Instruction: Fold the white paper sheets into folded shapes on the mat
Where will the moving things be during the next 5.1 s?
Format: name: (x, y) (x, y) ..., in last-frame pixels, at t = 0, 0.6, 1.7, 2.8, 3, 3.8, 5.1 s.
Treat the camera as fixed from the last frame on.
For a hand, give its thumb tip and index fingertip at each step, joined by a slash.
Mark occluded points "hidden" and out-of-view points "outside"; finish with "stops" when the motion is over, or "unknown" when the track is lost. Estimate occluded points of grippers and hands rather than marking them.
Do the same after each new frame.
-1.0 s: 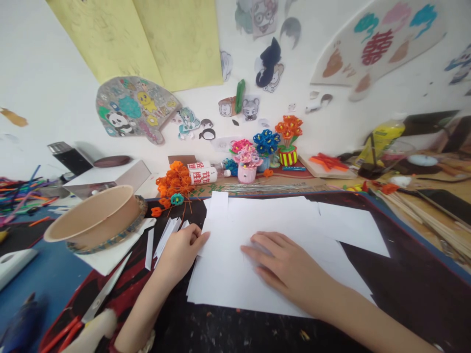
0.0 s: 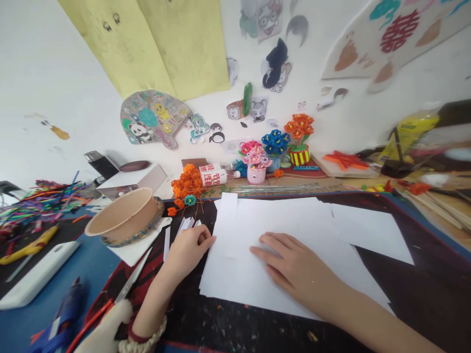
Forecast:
small white paper sheet: (228, 240) (228, 240) (228, 235) (240, 238) (238, 238) (311, 238) (325, 185)
small white paper sheet: (270, 256) (270, 256) (270, 256) (286, 246) (285, 247) (328, 239) (329, 187)
left hand: (213, 238)/(208, 246) (213, 238)/(208, 246) (222, 233)/(204, 245) (225, 228)/(219, 242) (224, 228)/(220, 238) (279, 225)/(268, 223) (258, 237)/(271, 239)
right hand: (270, 263)/(251, 252) (269, 263)/(250, 251) (270, 264)/(250, 251) (287, 231)/(284, 233) (287, 232)/(284, 233) (317, 201)/(309, 221) (354, 168)/(356, 164)

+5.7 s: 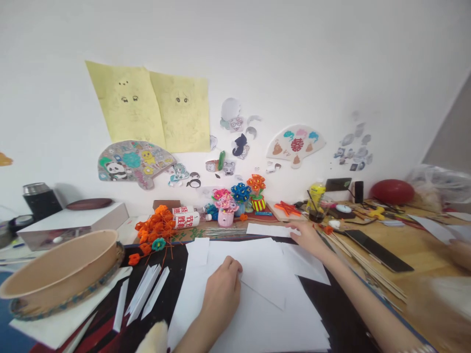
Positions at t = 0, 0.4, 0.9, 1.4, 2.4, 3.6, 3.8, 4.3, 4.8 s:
white paper square: (263, 277) (263, 277) (270, 291) (278, 292) (231, 245) (241, 279) (243, 282) (245, 277) (238, 282)
left hand: (231, 278)/(242, 276) (235, 280)/(246, 272) (244, 284)/(248, 278) (244, 270)/(244, 276) (216, 249)/(212, 249) (233, 261)/(228, 249) (238, 269)/(234, 260) (231, 262)/(226, 262) (235, 264)/(229, 265)
right hand: (293, 234)/(285, 228) (282, 250)/(275, 242) (276, 274)/(280, 268) (273, 259)/(276, 254) (241, 235)/(238, 243) (232, 267)/(226, 264) (233, 276)/(229, 257) (241, 268)/(240, 244) (237, 269)/(236, 248)

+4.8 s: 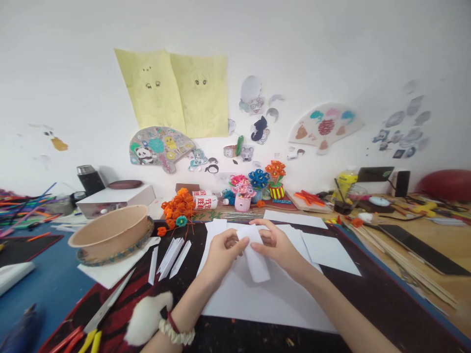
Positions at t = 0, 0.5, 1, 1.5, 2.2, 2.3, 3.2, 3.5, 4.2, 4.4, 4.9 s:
white paper square: (255, 253) (242, 231) (244, 232) (245, 234) (247, 233) (247, 233) (247, 233) (247, 233) (250, 233) stops
left hand: (251, 240)/(245, 241) (233, 227)/(231, 230) (243, 232)/(238, 237) (240, 229)/(234, 243) (240, 228)/(235, 241) (240, 228)/(235, 240) (241, 228)/(235, 237) (241, 228)/(232, 241) (242, 229)/(238, 235) (243, 229)/(239, 235) (239, 226)/(234, 238)
right hand: (252, 244)/(252, 226) (250, 246)/(251, 226) (255, 233)/(253, 236) (258, 230)/(260, 239) (260, 230)/(260, 233) (260, 230)/(260, 231) (261, 228)/(263, 239) (263, 227)/(271, 245) (267, 226)/(274, 242) stops

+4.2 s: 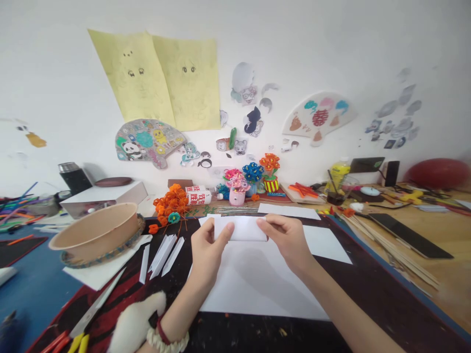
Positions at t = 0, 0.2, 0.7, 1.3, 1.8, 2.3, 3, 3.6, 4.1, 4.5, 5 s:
white paper square: (241, 228) (242, 229) (244, 229) (243, 230) (243, 230) (249, 232) (246, 232) (246, 231) (246, 231) (248, 236) (250, 236)
left hand: (234, 225)/(229, 231) (235, 225)/(230, 231) (229, 222)/(226, 234) (230, 222)/(226, 235) (229, 221)/(220, 239) (231, 225)/(225, 234) (230, 226)/(231, 220) (231, 227)/(231, 224) (234, 225)/(231, 227) (238, 229)/(236, 230) (241, 231)/(240, 232)
right hand: (259, 221)/(266, 237) (259, 221)/(266, 236) (260, 219)/(269, 236) (260, 220)/(270, 237) (262, 221)/(266, 239) (269, 222)/(265, 231) (266, 223)/(261, 221) (266, 223)/(263, 222) (261, 222)/(259, 220) (254, 226)/(252, 221) (254, 232)/(256, 232)

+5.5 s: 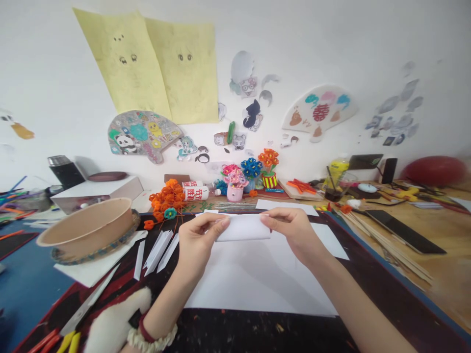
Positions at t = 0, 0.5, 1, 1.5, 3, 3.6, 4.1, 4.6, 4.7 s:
white paper square: (244, 227) (243, 226) (243, 226) (244, 226) (253, 243) (253, 245) (249, 244) (256, 245) (255, 245)
left hand: (230, 222)/(228, 222) (229, 221)/(227, 218) (229, 221)/(227, 217) (228, 221)/(226, 217) (237, 241)/(239, 241) (240, 241)/(249, 242) (240, 240)/(248, 247) (259, 262)/(258, 264) (259, 266)/(257, 267)
right hand: (260, 219)/(261, 220) (259, 220)/(258, 221) (259, 220)/(261, 228) (259, 218)/(261, 226) (265, 239)/(266, 241) (268, 241)/(256, 242) (261, 239)/(255, 251) stops

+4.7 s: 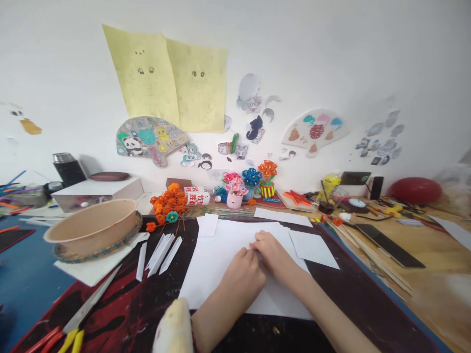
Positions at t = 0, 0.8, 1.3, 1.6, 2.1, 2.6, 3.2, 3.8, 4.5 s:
white paper square: (255, 251) (245, 251) (247, 250) (248, 251) (251, 252) (263, 250) (254, 254) (261, 256) (263, 259)
left hand: (258, 271)/(256, 272) (240, 276)/(237, 282) (246, 270)/(247, 259) (245, 272)/(247, 265) (243, 274)/(245, 274) (244, 267)/(246, 268) (243, 258)/(245, 265) (256, 254)/(258, 259) (256, 262)/(257, 271)
right hand: (258, 249)/(257, 258) (265, 249)/(257, 260) (248, 255)/(254, 260) (250, 257)/(252, 257) (261, 258)/(249, 241) (275, 256)/(264, 238) (259, 254)/(255, 257) (265, 251)/(260, 258) (270, 252)/(268, 268)

